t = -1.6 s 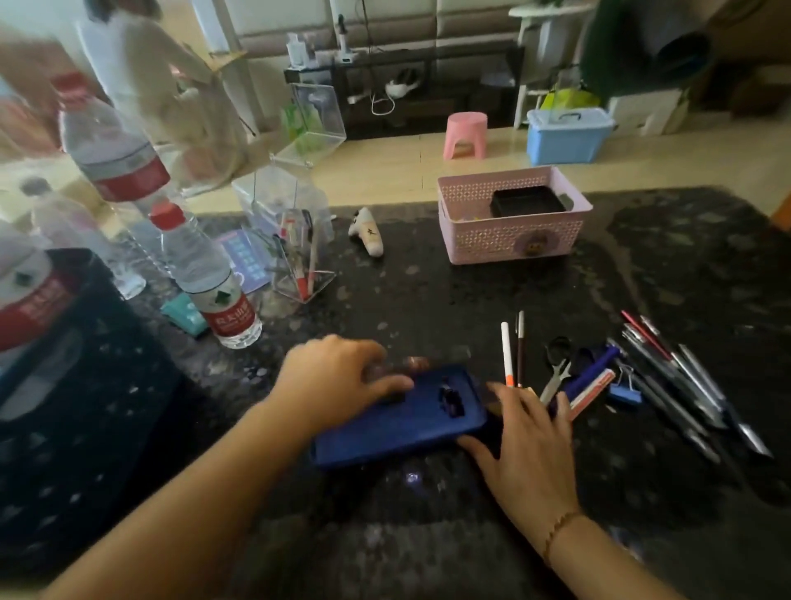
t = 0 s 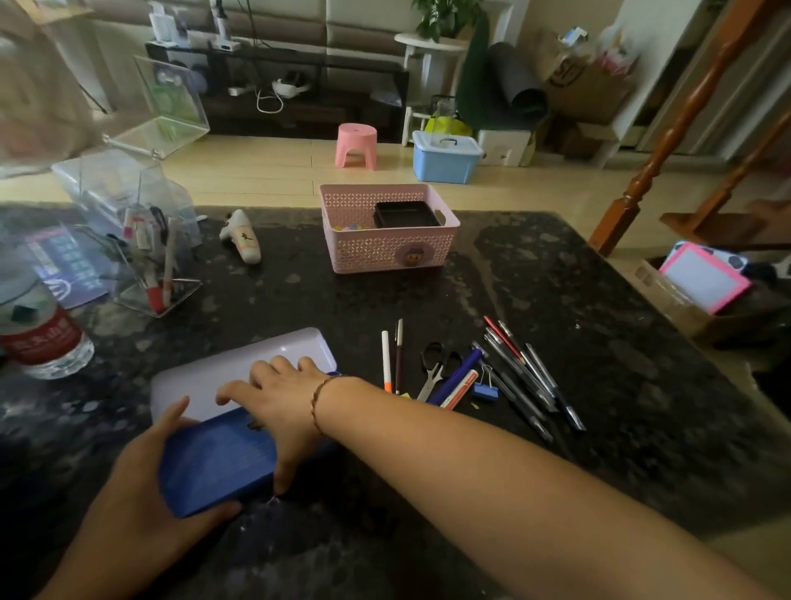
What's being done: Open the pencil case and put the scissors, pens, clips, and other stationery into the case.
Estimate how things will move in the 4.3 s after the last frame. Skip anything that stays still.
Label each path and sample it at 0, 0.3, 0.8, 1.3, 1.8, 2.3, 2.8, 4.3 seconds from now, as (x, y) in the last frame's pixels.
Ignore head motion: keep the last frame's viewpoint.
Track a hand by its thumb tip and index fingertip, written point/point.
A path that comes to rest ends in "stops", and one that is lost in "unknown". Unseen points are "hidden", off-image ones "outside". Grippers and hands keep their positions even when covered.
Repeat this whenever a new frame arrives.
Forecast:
blue tin pencil case: (245, 402) (246, 404) (261, 425) (268, 427) (269, 425) (262, 429) (248, 414) (267, 427)
blue inner tray: (247, 448) (244, 447) (370, 342) (620, 392) (496, 402) stops
black-handled scissors: (431, 374) (431, 374) (431, 374) (431, 374) (412, 385) (392, 367) (176, 463) (214, 466)
left hand: (238, 520)/(193, 394) (238, 529)/(164, 381) (239, 526)/(182, 397) (247, 523)/(224, 413) (223, 495)/(215, 414) (186, 498)/(193, 399) (174, 491)/(172, 399) (193, 490)/(207, 465)
right hand: (276, 480)/(224, 387) (273, 481)/(234, 396) (436, 390)/(449, 303) (688, 414)/(696, 401) (419, 365)/(445, 341) (410, 329)/(431, 276) (223, 463)/(131, 402) (384, 371)/(391, 376)

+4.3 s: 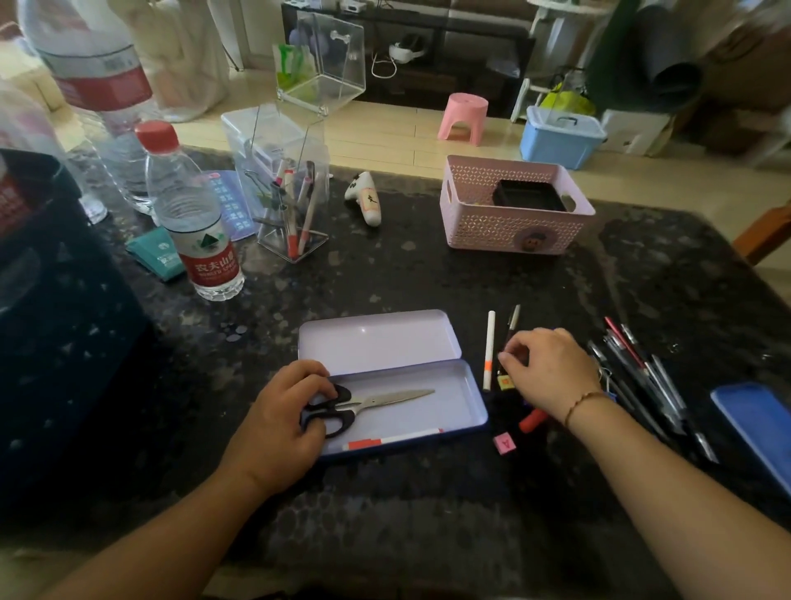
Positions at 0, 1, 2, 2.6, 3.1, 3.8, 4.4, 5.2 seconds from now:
blue tin pencil case: (389, 381) (388, 382) (380, 381) (378, 380) (389, 380) (375, 378) (374, 376) (390, 384)
dark blue fountain pen: hidden (462, 359) (405, 376) (383, 377) stops
brown and silver pen: (512, 324) (512, 324) (512, 324) (512, 324) (507, 336) (384, 393) (382, 391) (398, 389)
left hand: (324, 420)/(338, 402) (333, 423)/(338, 405) (330, 423)/(332, 406) (330, 420)/(338, 393) (337, 420)/(346, 384) (342, 421)/(341, 372) (340, 420)/(350, 388) (339, 429)/(349, 379)
right hand: (498, 353)/(503, 358) (478, 364)/(459, 342) (419, 372)/(434, 365) (417, 374)/(427, 375) (510, 319)/(520, 327) (390, 398)/(390, 382) (385, 383)/(396, 379) (582, 392)/(607, 397)

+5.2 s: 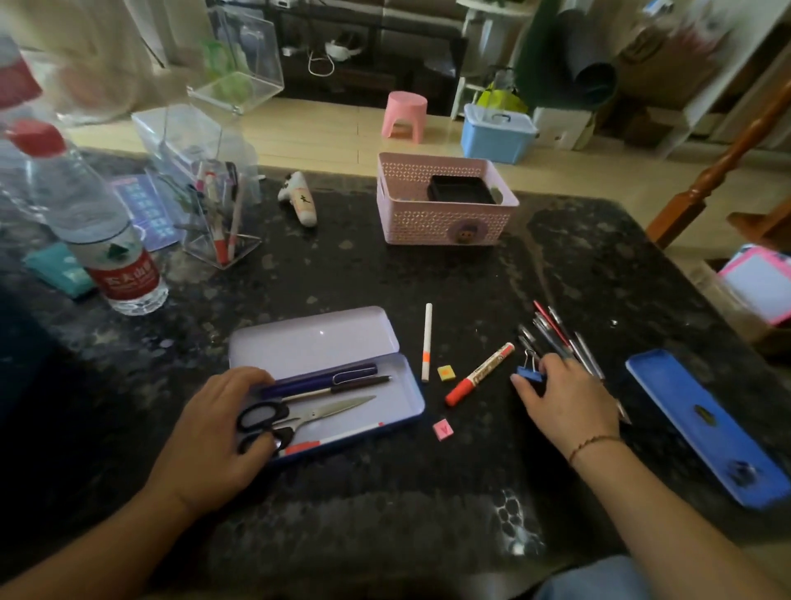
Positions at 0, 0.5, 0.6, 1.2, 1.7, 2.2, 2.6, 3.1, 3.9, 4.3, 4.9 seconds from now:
blue binder clip: (530, 371) (427, 367) (396, 384) (396, 406) (403, 401) (404, 404) (404, 404) (404, 404) (404, 404) (407, 400) (408, 369)
red-capped marker: (480, 374) (480, 374) (480, 374) (480, 374) (480, 374) (480, 374) (478, 379) (338, 357) (323, 412) (328, 421) (328, 421)
right hand: (513, 373)/(536, 375) (434, 380)/(429, 363) (406, 387)/(403, 378) (377, 405)/(380, 379) (386, 403)/(389, 386) (536, 383)/(537, 382) (480, 383)/(462, 351) (392, 352)/(398, 315) (388, 386)/(392, 373) (386, 412)/(396, 375) (404, 375)/(412, 364)

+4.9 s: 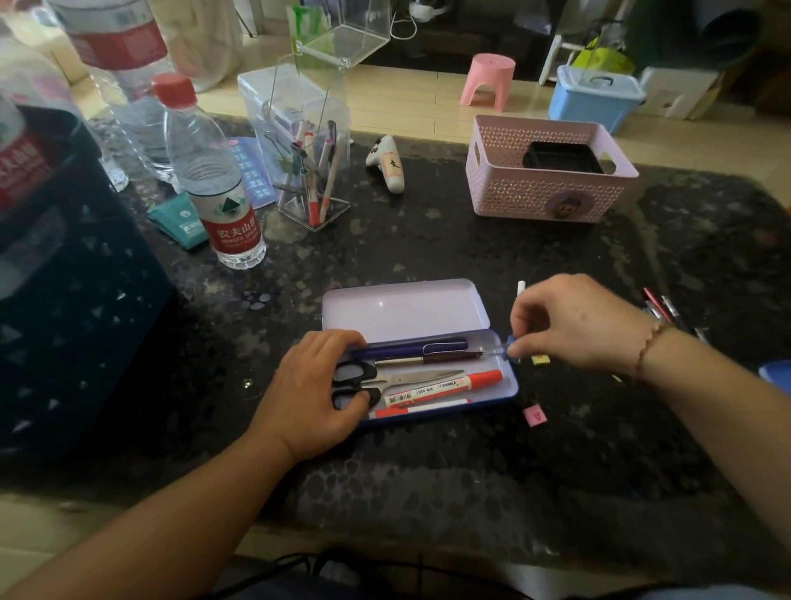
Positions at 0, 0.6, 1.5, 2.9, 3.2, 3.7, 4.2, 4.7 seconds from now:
blue binder clip: (508, 348) (478, 364) (492, 361) hidden hidden (487, 362) stops
small pink eraser: (534, 414) (534, 414) (534, 414) (458, 357) (433, 372) (435, 379) stops
small yellow eraser: (540, 359) (540, 359) (540, 359) (540, 359) (540, 359) (540, 359) (454, 365) (453, 371)
left hand: (370, 394)/(367, 345) (376, 394)/(377, 356) (375, 392)/(385, 372) (388, 403)/(382, 335) (383, 402)/(375, 329) (368, 396)/(373, 338) stops
right hand: (503, 354)/(514, 343) (474, 333)/(472, 327) (471, 353)/(480, 342) (453, 360)/(442, 342) (431, 370)/(418, 365) (551, 383)/(532, 345) (445, 374)/(456, 363) (428, 364)/(418, 361)

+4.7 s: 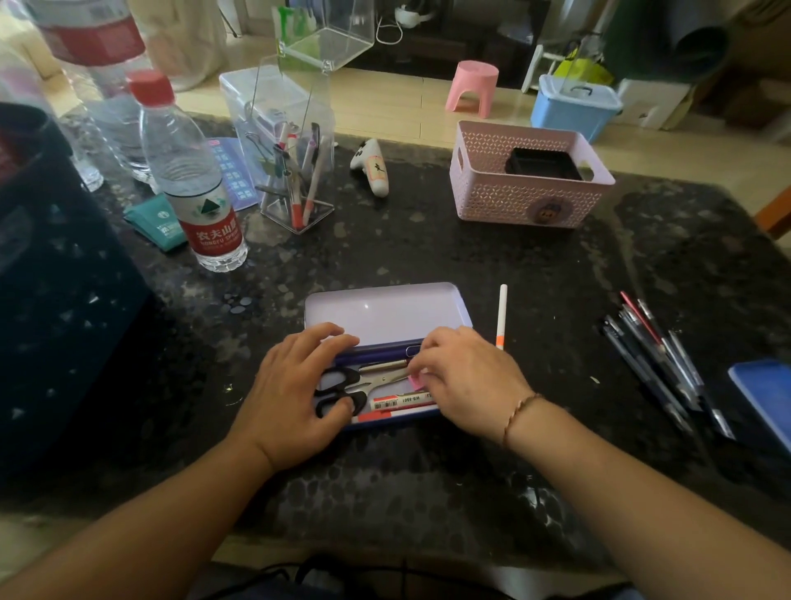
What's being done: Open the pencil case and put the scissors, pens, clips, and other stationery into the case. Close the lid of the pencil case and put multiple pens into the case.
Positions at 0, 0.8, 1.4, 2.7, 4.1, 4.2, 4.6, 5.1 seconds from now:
blue tin pencil case: (389, 353) (391, 353) (398, 355) (418, 409) (503, 421) (514, 431) (489, 419) (492, 414)
blue inner tray: (765, 396) (765, 396) outside (408, 492) (512, 476) (522, 483) (509, 474) (509, 474)
black gel pen: hidden hidden (714, 409) (714, 409) (650, 398) (611, 421) (502, 431) (535, 429)
left hand: (353, 400)/(356, 341) (352, 399)/(356, 341) (378, 430)/(370, 347) (381, 534)/(366, 392) (623, 530)/(577, 404) (615, 533)/(565, 395) (467, 437)/(461, 418) (524, 508)/(518, 444)
right hand: (412, 367)/(402, 365) (421, 367)/(412, 370) (761, 473)/outside (416, 522)/(399, 408) (694, 437)/(696, 431) (657, 458)/(666, 451) (531, 451)/(541, 444) (727, 419)/(741, 409)

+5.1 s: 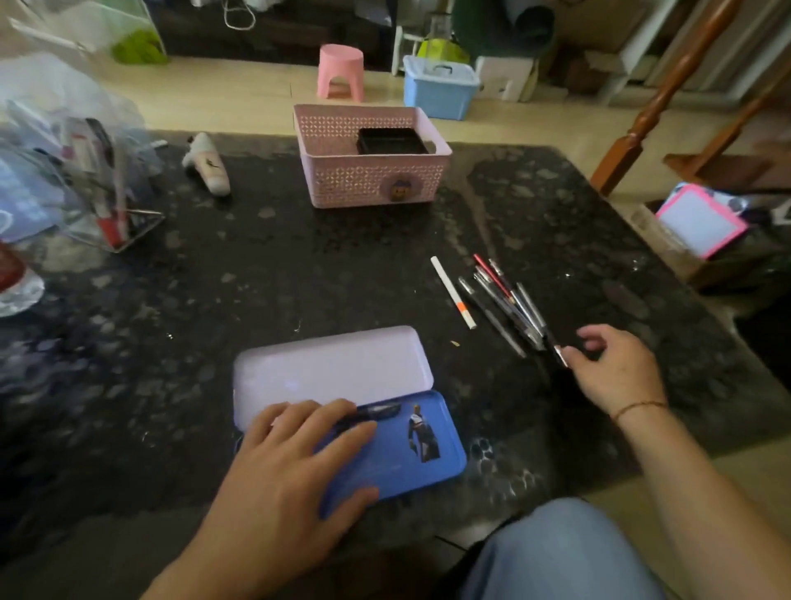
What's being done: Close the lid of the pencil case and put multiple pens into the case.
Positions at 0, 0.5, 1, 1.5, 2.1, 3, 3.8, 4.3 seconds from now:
blue tin pencil case: (340, 406) (340, 412) (332, 416) (339, 413) (325, 417) (337, 419) (330, 419) (336, 415)
black gel pen: (371, 412) (328, 425) stops
black gel pen: (541, 324) (573, 306) (335, 438) (274, 448) (318, 449) (315, 439) stops
black gel pen: (492, 317) (492, 317) (492, 317) (492, 317) (492, 317) (497, 319) (333, 448) (331, 445)
left hand: (377, 492)/(371, 428) (395, 509)/(357, 373) (312, 468)/(310, 422) (261, 447)/(285, 438) (300, 463)/(307, 425) (279, 450)/(292, 418) (275, 451)/(280, 444) (296, 473)/(293, 451)
right hand: (564, 351)/(574, 340) (594, 357)/(587, 360) (394, 422)/(390, 421) (207, 524)/(251, 503) (359, 446)/(368, 435) (522, 349)/(522, 356) (370, 458)/(378, 439) (499, 321)/(509, 315)

